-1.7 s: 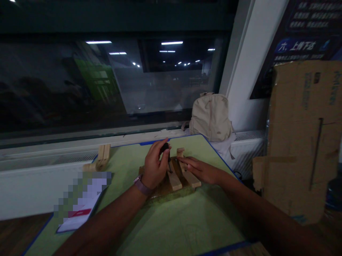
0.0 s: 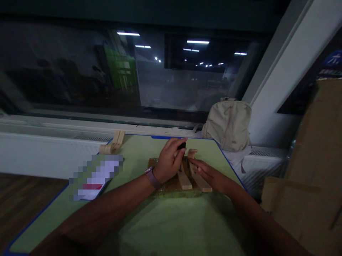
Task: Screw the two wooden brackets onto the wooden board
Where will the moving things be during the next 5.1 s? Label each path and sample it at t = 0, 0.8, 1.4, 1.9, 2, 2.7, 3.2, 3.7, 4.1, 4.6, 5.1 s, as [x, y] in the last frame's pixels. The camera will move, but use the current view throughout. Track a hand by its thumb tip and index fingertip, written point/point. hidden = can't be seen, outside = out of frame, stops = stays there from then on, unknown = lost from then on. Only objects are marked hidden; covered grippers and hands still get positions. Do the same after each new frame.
left hand: [184, 149]/[189, 140] [188, 153]/[189, 145] [188, 154]/[188, 144] [182, 150]/[186, 141] [185, 151]/[185, 143] [183, 148]/[185, 138] [184, 151]/[183, 142] [186, 153]/[183, 144] [180, 147]/[181, 137] [181, 148]/[185, 140] [185, 151]/[187, 143]

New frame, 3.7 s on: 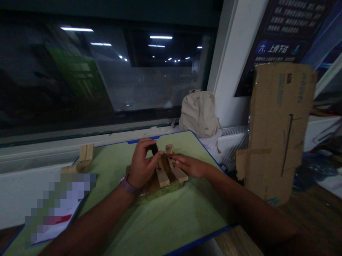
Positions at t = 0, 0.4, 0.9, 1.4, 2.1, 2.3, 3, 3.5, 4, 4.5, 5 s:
left hand: [160, 151]/[155, 142] [152, 147]/[151, 136] [154, 146]/[156, 138] [159, 148]/[158, 141] [156, 148]/[156, 135] [156, 149]/[158, 139] [159, 148]/[159, 139] [157, 147]/[159, 139] [156, 147]/[158, 135] [157, 147]/[158, 137] [160, 151]/[154, 142]

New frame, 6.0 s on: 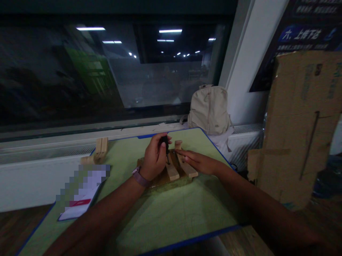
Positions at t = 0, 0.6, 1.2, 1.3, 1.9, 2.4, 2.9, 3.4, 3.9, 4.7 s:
left hand: [164, 144]/[167, 134] [168, 145]/[169, 137] [169, 146]/[168, 139] [171, 145]/[167, 139] [170, 145]/[169, 139] [169, 147]/[167, 140] [163, 144]/[164, 133] [167, 144]/[170, 137] stops

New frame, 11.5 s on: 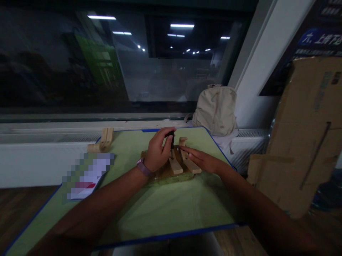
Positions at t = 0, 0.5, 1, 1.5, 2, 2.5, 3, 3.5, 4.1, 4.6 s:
left hand: [172, 137]/[175, 130] [175, 137]/[176, 131] [178, 141]/[177, 131] [170, 138]/[175, 132] [169, 136]/[170, 133] [176, 140]/[177, 134] [176, 140]/[178, 133] [176, 139]/[177, 132] [177, 141]/[177, 132] [173, 138]/[174, 130]

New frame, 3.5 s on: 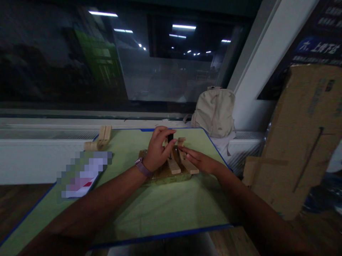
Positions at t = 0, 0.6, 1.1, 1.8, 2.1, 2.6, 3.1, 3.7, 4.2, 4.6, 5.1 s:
black-handled screwdriver: [170, 140] [171, 141] [168, 139] [168, 141] [166, 140] [165, 143] [164, 142] [165, 141] [166, 143] [167, 147] [166, 146]
left hand: [175, 139]/[176, 132] [176, 141]/[176, 132] [172, 138]/[173, 130] [173, 139]/[172, 134] [170, 136]/[169, 133] [165, 135]/[163, 135] [168, 140]/[165, 134] [165, 139]/[166, 131] [165, 142]/[166, 134] [166, 145]/[168, 137] [167, 147]/[167, 140]

